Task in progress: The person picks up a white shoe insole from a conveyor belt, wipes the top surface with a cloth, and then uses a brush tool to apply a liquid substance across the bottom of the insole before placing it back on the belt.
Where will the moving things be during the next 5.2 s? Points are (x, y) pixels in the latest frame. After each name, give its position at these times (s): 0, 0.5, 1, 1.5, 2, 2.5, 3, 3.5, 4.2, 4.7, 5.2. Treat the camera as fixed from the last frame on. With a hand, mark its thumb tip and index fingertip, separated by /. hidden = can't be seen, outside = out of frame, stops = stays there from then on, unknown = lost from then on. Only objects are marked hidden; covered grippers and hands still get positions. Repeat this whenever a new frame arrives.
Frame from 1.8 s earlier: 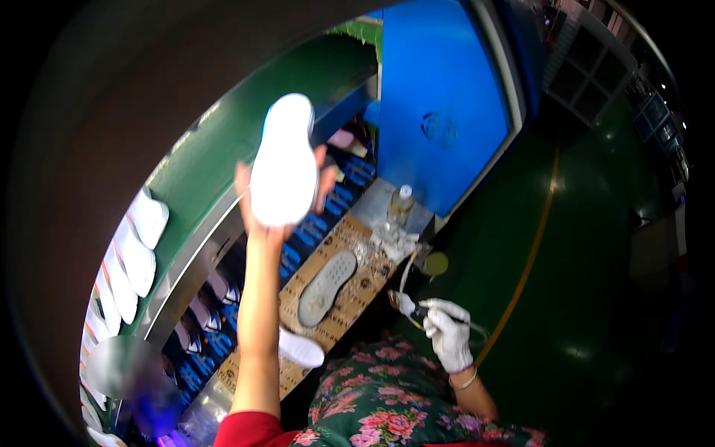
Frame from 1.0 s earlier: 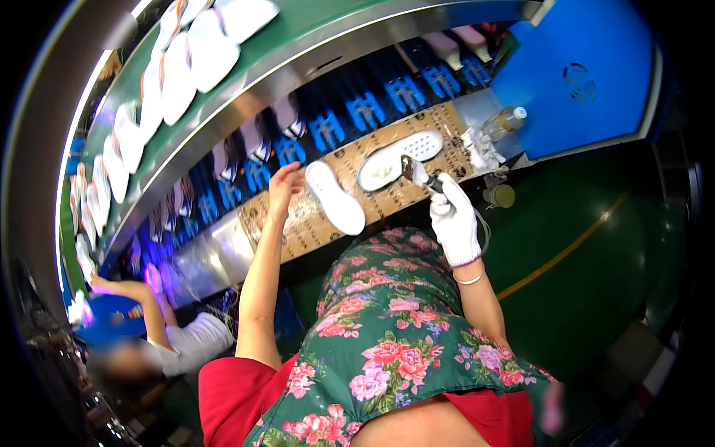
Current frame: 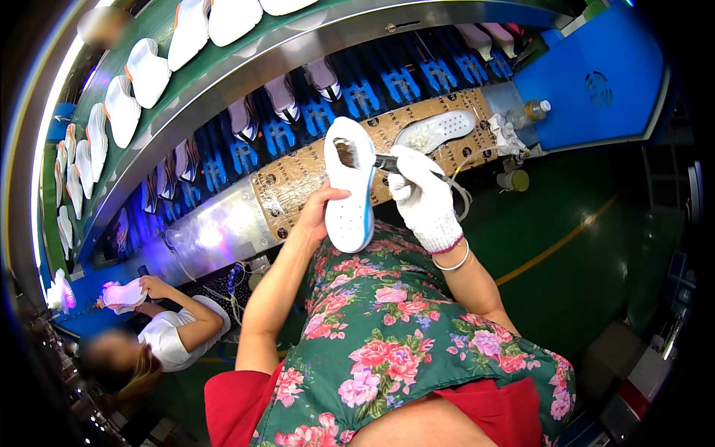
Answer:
glue brush with hose: (378, 161) (357, 128) (347, 148) (353, 153) (338, 195) (327, 198) (325, 206) (361, 149) (347, 154) (339, 134) (335, 158)
white sole with blue trim: (350, 186) (348, 174) (353, 172) (332, 137) (316, 118) (331, 123) (341, 148) (329, 147) (322, 140) (339, 139) (345, 126)
left hand: (346, 190)/(358, 174) (301, 162)/(372, 142) (301, 168)/(359, 149) (264, 137)/(341, 111) (244, 129)/(328, 118) (269, 97)/(353, 110) (331, 109)/(352, 125) (332, 142)/(355, 133) (280, 168)/(339, 135) (316, 163)/(360, 139) (301, 153)/(366, 129)
right hand: (406, 162)/(394, 149) (379, 153)/(373, 129) (369, 182)/(364, 166) (375, 181)/(372, 165) (359, 218)/(354, 203) (351, 223)/(335, 213) (345, 227)/(335, 217) (379, 157)/(374, 143) (367, 184)/(363, 165) (358, 175)/(358, 139) (361, 191)/(361, 165)

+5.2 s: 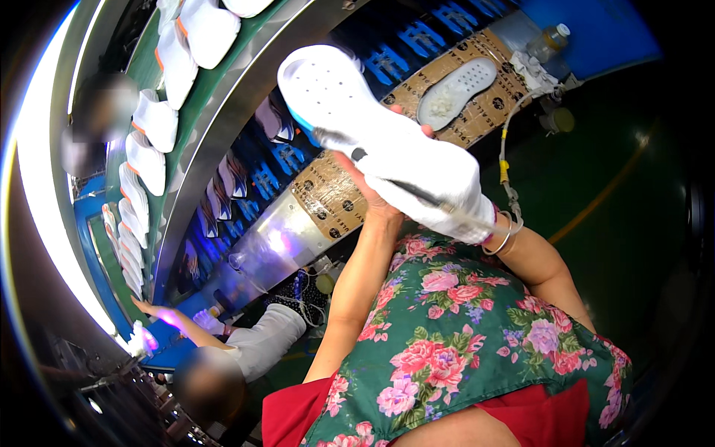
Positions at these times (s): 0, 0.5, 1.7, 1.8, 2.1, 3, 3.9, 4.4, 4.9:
glue brush with hose: (357, 153) (383, 164) (377, 186) (378, 196) (425, 94) (504, 131) (419, 124) (315, 197) (301, 205)
white sole with blue trim: (352, 121) (337, 114) (372, 93) (371, 94) (393, 108) hidden hidden hidden hidden
white sole with pink trim: hidden hidden hidden hidden outside outside (297, 239) (327, 225) (330, 216)
left hand: (328, 152)/(387, 107) (304, 141)/(383, 95) (295, 94)/(393, 78) (297, 92)/(392, 76) (337, 116)/(403, 105) outside (246, 201)/(241, 180) (295, 212)/(354, 188) (295, 210)/(336, 169)
right hand: (395, 179)/(387, 153) (405, 194)/(398, 178) (404, 201)/(395, 187) (406, 204)/(396, 188) (448, 118)/(445, 103) (521, 138)/(518, 130) (442, 119)/(426, 113) (335, 202)/(325, 185) (332, 228)/(311, 219)

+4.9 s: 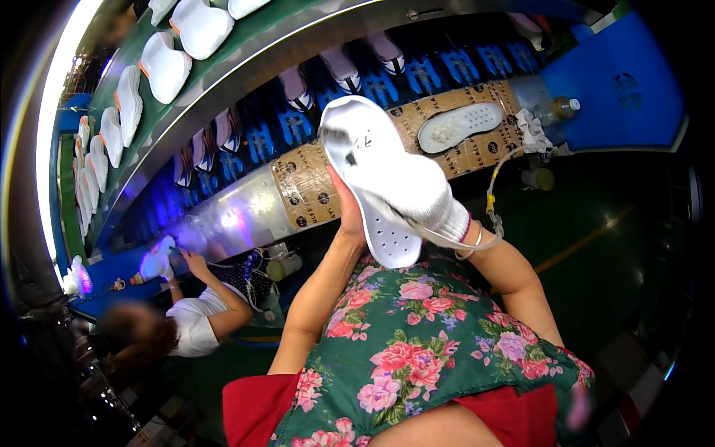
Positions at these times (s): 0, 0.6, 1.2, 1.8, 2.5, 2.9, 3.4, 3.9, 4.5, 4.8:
glue brush with hose: (351, 158) (354, 179) (347, 197) (358, 199) (350, 207) (348, 214) (366, 204) (392, 137) (390, 162) (365, 128)
white sole with pink trim: (369, 182) (346, 166) (309, 128) (314, 113) (365, 132) (385, 159) (372, 154) (380, 147) (362, 141) (345, 138)
left hand: (321, 168)/(372, 144) (293, 164)/(370, 141) (248, 143)/(329, 103) (246, 121)/(327, 84) (342, 86)/(398, 102) (401, 111)/(402, 129) (388, 100)/(408, 129) (375, 141)/(396, 136) (313, 165)/(376, 126) (315, 159)/(369, 126)
right hand: (374, 194)/(360, 175) (380, 208)/(368, 195) (369, 227)/(354, 216) (378, 225)/(369, 211) (373, 230)/(354, 219) (371, 227)/(360, 213) (392, 204)/(383, 191) (414, 143)/(409, 130) (410, 186)/(407, 165) (392, 169)/(384, 144)

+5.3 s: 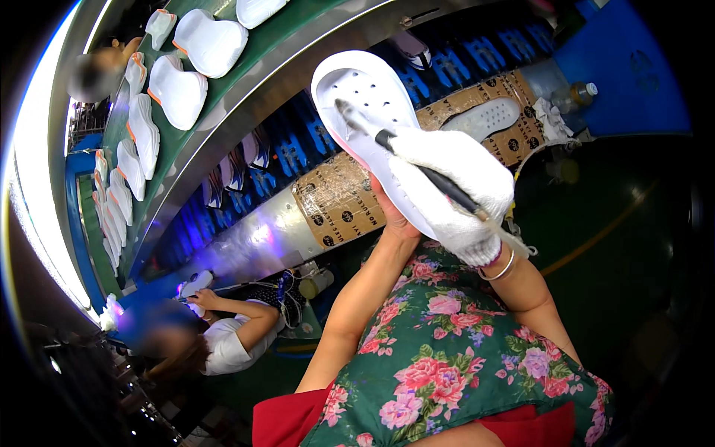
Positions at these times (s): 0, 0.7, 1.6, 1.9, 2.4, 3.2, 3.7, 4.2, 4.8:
glue brush with hose: (382, 139) (392, 174) (412, 226) (407, 229) (398, 239) (481, 149) (540, 201) (495, 171) (512, 175)
white sole with pink trim: (374, 143) (389, 133) (424, 130) (432, 155) (441, 152) (465, 137) hidden hidden hidden
left hand: (361, 168)/(409, 132) (346, 159)/(422, 120) (334, 145)/(420, 112) (324, 140)/(429, 119) (329, 123)/(439, 125) (370, 138)/(434, 136) unknown
right hand: (406, 183)/(400, 154) (419, 201)/(414, 180) (434, 242)/(430, 227) (430, 247)/(424, 234) (421, 256)/(413, 244) (486, 162)/(486, 146) (553, 213)/(551, 203) (513, 180)/(509, 171) (525, 184)/(522, 176)

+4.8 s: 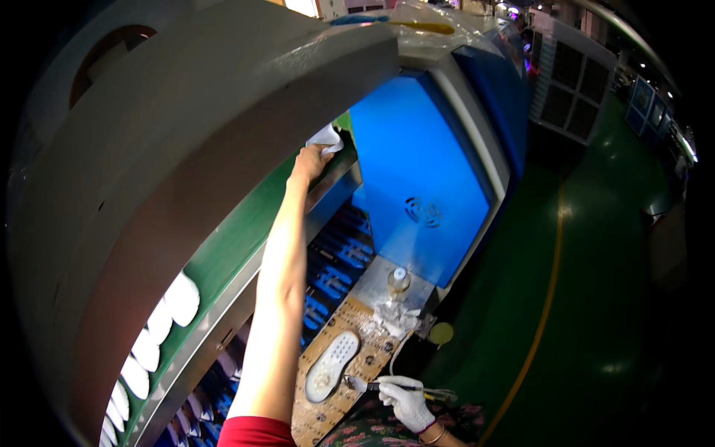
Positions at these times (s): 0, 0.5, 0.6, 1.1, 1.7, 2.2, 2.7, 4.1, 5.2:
glue brush with hose: (370, 386) (336, 396) (328, 394) (271, 415) (228, 427) (241, 446) outside outside (258, 431)
white sole with pink trim: (325, 140) (238, 252) (208, 327) outside outside outside (238, 441) (231, 439) (247, 435)
left hand: (330, 156)/(327, 147) (190, 265)/(183, 258) (146, 320)/(137, 307) (252, 435)/(279, 426) outside/(265, 423) outside/(265, 422) (219, 445)/(249, 419) (208, 409)/(249, 405) (255, 428)/(267, 412)
right hand: (384, 386)/(380, 380) (353, 391)/(347, 387) (340, 397)/(334, 392) (284, 409)/(276, 404) (251, 443)/(237, 435) outside outside outside (271, 433)/(263, 426)

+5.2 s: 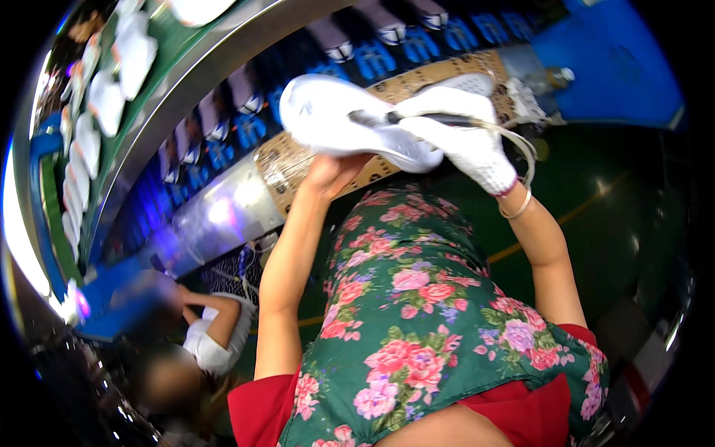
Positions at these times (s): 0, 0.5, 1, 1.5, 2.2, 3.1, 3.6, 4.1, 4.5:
glue brush with hose: (391, 117) (395, 141) (360, 83) (346, 100) (353, 143) (360, 186) (372, 167) (396, 150) (442, 97)
white sole with pink trim: (357, 123) (360, 129) (349, 127) (350, 100) (327, 77) (354, 82) (395, 89) (381, 69) (397, 99)
left hand: (351, 123)/(370, 108) (301, 158)/(361, 111) (320, 143)/(372, 108) (331, 129)/(381, 103) (296, 110)/(377, 76) (284, 83)/(392, 66) (290, 60)/(426, 80) (315, 55)/(407, 64) (341, 93)/(406, 101)
right hand: (415, 127)/(407, 113) (418, 162)/(415, 141) (394, 155)/(386, 102) (378, 144)/(378, 112) (384, 160)/(381, 138) (387, 202)/(379, 186) (389, 204)/(384, 188) (415, 169)/(407, 153) (460, 112)/(460, 97)

